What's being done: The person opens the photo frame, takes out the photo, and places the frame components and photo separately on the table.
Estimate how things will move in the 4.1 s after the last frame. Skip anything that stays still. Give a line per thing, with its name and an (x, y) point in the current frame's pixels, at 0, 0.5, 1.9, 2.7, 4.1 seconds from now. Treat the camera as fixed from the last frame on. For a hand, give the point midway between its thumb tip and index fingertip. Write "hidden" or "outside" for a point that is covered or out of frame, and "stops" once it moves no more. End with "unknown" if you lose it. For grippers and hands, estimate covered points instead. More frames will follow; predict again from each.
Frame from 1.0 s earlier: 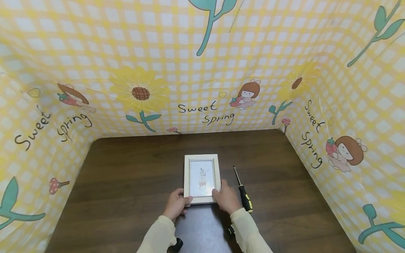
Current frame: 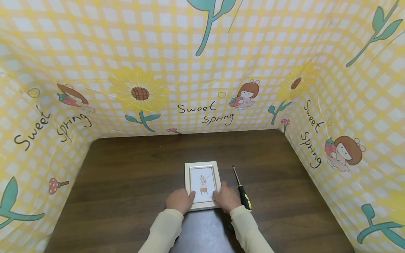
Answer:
white photo frame: (202, 185) (205, 186) (197, 171) (178, 158) (179, 161)
left hand: (184, 196) (187, 198) (179, 183) (161, 175) (162, 178)
right hand: (212, 189) (216, 189) (205, 175) (182, 167) (181, 173)

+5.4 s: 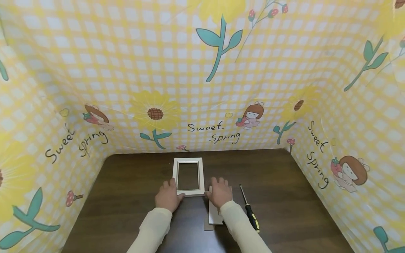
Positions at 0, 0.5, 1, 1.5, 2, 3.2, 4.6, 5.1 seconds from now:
photo of a potted plant: (216, 207) (223, 206) (226, 205) (227, 204) (232, 203) stops
clear cover sheet: hidden (221, 205) (222, 204) (223, 202) (224, 192) (225, 175) (225, 171) (223, 176)
left hand: (174, 188) (198, 205) (204, 208) (204, 205) (205, 197) (210, 181) (209, 175) (210, 183)
right hand: (202, 185) (221, 197) (222, 199) (226, 198) (228, 192) (224, 180) (222, 175) (220, 180)

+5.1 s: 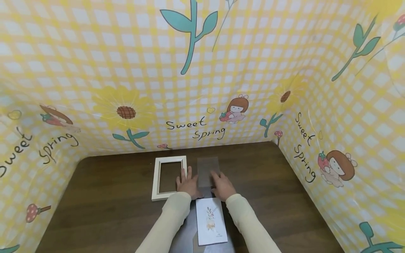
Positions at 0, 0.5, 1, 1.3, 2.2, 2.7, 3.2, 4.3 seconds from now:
photo of a potted plant: (211, 221) (211, 221) (211, 221) (211, 221) (211, 221) (202, 231) (202, 229) (213, 224)
brown backing board: (198, 245) (198, 245) (198, 245) (198, 245) (198, 245) (198, 245) (185, 239) (183, 234)
left hand: (194, 183) (193, 182) (193, 185) (192, 186) (190, 207) (186, 228) (185, 230) (171, 244)
right hand: (205, 179) (205, 180) (206, 184) (207, 184) (208, 200) (209, 214) (209, 218) (216, 221)

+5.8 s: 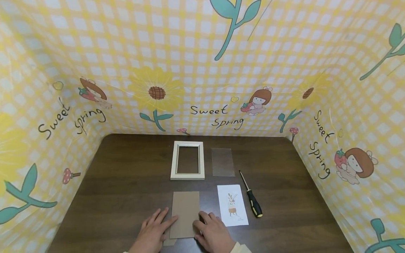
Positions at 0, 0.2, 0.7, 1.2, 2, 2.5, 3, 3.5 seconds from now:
photo of a potted plant: (232, 204) (232, 204) (230, 207) (228, 212) stops
right hand: (188, 228) (199, 216) (222, 211) (220, 217) (221, 219) (225, 212) (226, 208) unknown

